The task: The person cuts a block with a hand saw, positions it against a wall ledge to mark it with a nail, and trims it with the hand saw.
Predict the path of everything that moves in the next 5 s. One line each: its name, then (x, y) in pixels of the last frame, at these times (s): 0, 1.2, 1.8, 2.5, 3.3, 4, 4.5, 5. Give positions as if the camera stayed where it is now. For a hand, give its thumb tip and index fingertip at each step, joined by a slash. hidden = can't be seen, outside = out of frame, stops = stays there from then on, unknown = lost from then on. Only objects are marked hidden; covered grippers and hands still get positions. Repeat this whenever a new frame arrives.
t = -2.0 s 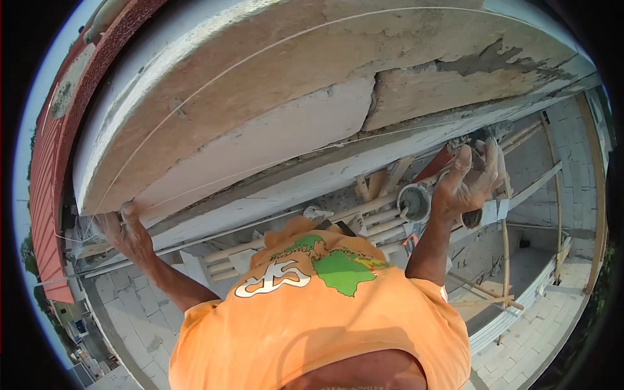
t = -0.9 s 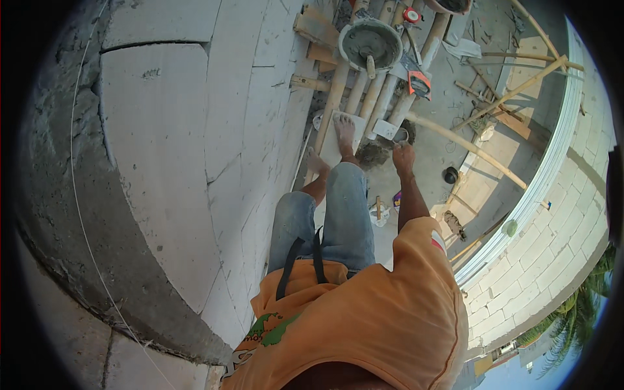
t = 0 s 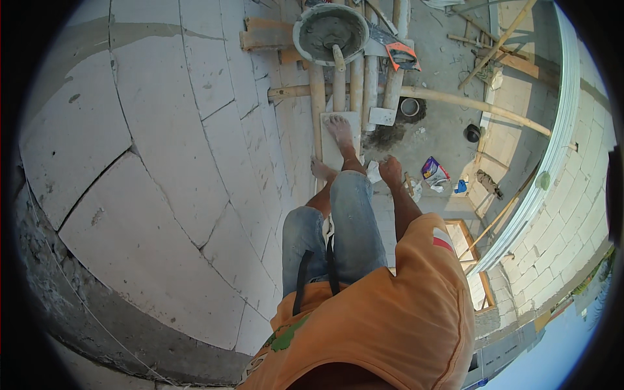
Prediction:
left hand: (308, 161)/(316, 165) (310, 155)/(316, 155) (313, 153)/(318, 153) (278, 229)/(283, 232) (349, 95)/(348, 87) (352, 107)/(358, 101) stops
right hand: (383, 160)/(386, 158) (354, 112)/(363, 104) (358, 109)/(356, 107) (360, 110)/(362, 106) (357, 115)/(359, 111) (376, 132)/(373, 130) (374, 130)/(370, 126) (381, 120)/(374, 113)

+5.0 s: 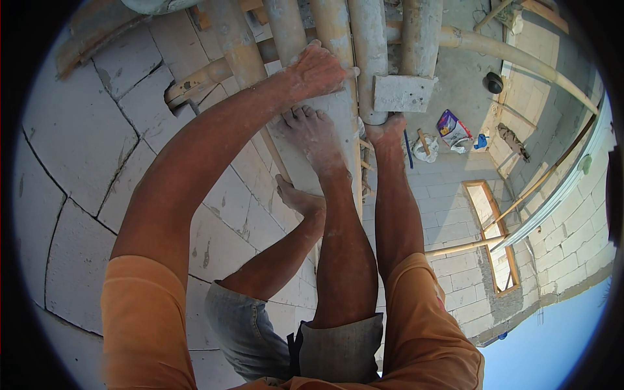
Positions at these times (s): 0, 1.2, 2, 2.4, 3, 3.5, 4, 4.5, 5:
left hand: (335, 77)/(351, 69) (337, 86)/(353, 70) (323, 105)/(328, 77) (257, 195)/(242, 155) unknown
right hand: (397, 95)/(382, 82) (375, 125)/(369, 124) (353, 70)/(357, 56) (347, 120)/(334, 111) unknown

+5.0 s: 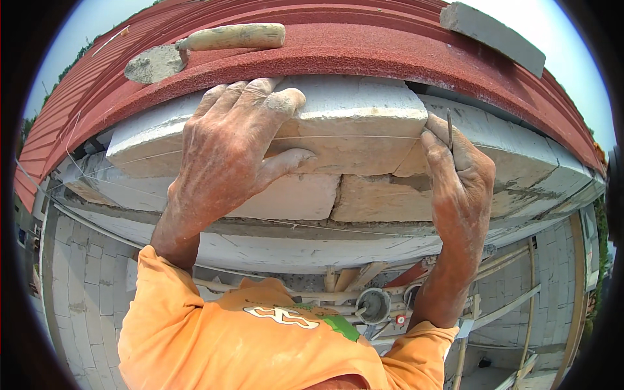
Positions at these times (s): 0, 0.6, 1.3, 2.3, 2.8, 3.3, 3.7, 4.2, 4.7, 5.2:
small metal nail: (449, 129) (499, 174) (429, 163) (379, 147) (376, 145) (373, 147) (387, 147) (460, 162) (415, 184) (361, 188)
left hand: (298, 152)/(296, 95) (294, 150)/(299, 95) (297, 153)/(309, 96) (305, 140)/(313, 93) (304, 140)/(315, 95) (305, 140)/(316, 96) (304, 139)/(316, 97) (305, 138)/(316, 97) (302, 135)/(314, 93) (173, 164)/(147, 127)
right hand: (433, 136)/(422, 116) (469, 163)/(467, 137) (423, 178)/(427, 173) (378, 162)/(390, 150) (379, 162)/(390, 152) (381, 160)/(386, 151) (393, 160)/(397, 151) (461, 174)/(464, 169) (421, 199)/(422, 194) (368, 200)/(366, 191)

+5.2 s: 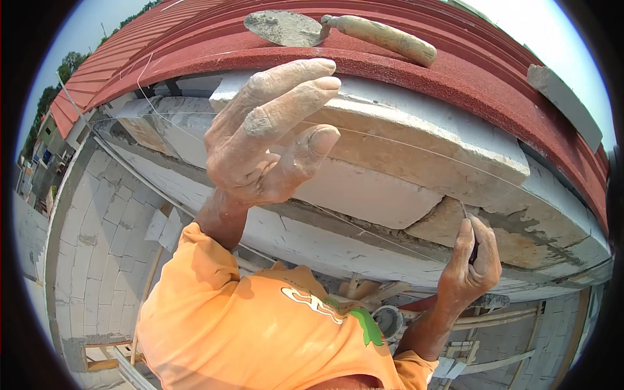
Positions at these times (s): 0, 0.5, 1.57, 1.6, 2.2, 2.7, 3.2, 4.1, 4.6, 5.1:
long white tapered concrete block: (380, 136) (380, 136) (387, 128) (387, 127) (382, 130) (377, 136) (370, 141) (356, 149) (349, 149) (361, 137)
small metal nail: (464, 211) (286, 152) (237, 123) (237, 122) (237, 125) (235, 125) (235, 125) (239, 127) (258, 132) (233, 126)
left hand: (332, 138)/(331, 90) (212, 127)/(198, 93) (224, 125)/(229, 98) (224, 125)/(229, 98) (226, 129)/(230, 97) (224, 128)/(227, 97) stops
right hand: (466, 222)/(468, 214) (295, 159)/(291, 153) (244, 133)/(240, 126) (245, 133)/(240, 126) (247, 139)/(237, 124) (246, 141)/(237, 125) (242, 141)/(238, 126) (245, 140)/(242, 131) (264, 146)/(260, 137) (239, 141)/(235, 130)

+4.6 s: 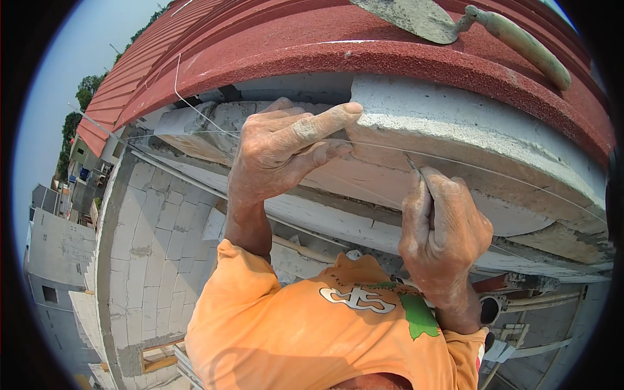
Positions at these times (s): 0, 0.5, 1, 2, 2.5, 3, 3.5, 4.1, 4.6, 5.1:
long white tapered concrete block: (473, 161) (488, 150) (483, 158) (491, 154) (491, 154) (491, 154) (511, 148) (494, 138) (491, 167) (488, 189)
small metal nail: (411, 163) (372, 152) (369, 153) (438, 192) (428, 181) (546, 231) (584, 244) (588, 250) (590, 289) (595, 273)
left hand: (347, 154)/(356, 105) (346, 154)/(361, 106) (344, 154)/(358, 109) (348, 161)/(359, 92) (343, 166)/(348, 93) (349, 151)/(317, 77) (363, 154)/(329, 64) (363, 150)/(357, 59) (352, 165)/(354, 59) (338, 181)/(342, 75)
right hand: (418, 181)/(422, 174) (381, 172)/(383, 162) (380, 174)/(383, 166) (439, 212)/(447, 218) (425, 197)/(432, 187) (531, 229)/(543, 224) (586, 240)/(587, 226) (594, 241)/(588, 220) (593, 275)/(586, 260) (594, 260)/(596, 241)

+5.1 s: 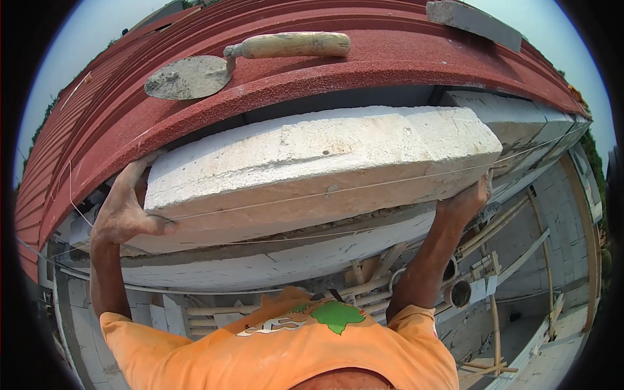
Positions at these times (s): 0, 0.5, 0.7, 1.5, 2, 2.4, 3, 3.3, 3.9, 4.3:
long white tapered concrete block: (327, 175) (339, 178) (340, 180) (308, 193) (310, 197) (326, 204) (293, 219) (312, 214) (372, 257) (361, 259)
small metal nail: (497, 168) (515, 185) (515, 189) (494, 191) (490, 194) (478, 211) (436, 270) (412, 289) hidden hidden
left hand: (168, 232)/(159, 152) (156, 224)/(158, 144) (151, 225)/(162, 153) (157, 211)/(164, 178) (217, 345)/(251, 278) (244, 250)/(257, 191) (258, 230)/(276, 199) (296, 199)/(308, 188) (388, 240)/(381, 233) (375, 241)/(376, 239)
right hand: (485, 159)/(476, 143) (507, 175)/(494, 147) (508, 174)/(492, 145) (472, 189)/(475, 157) (478, 176)/(470, 157) (471, 197)/(468, 176) (437, 257)/(436, 244) (413, 275)/(414, 265) (395, 334)/(396, 333) (344, 359)/(348, 360)

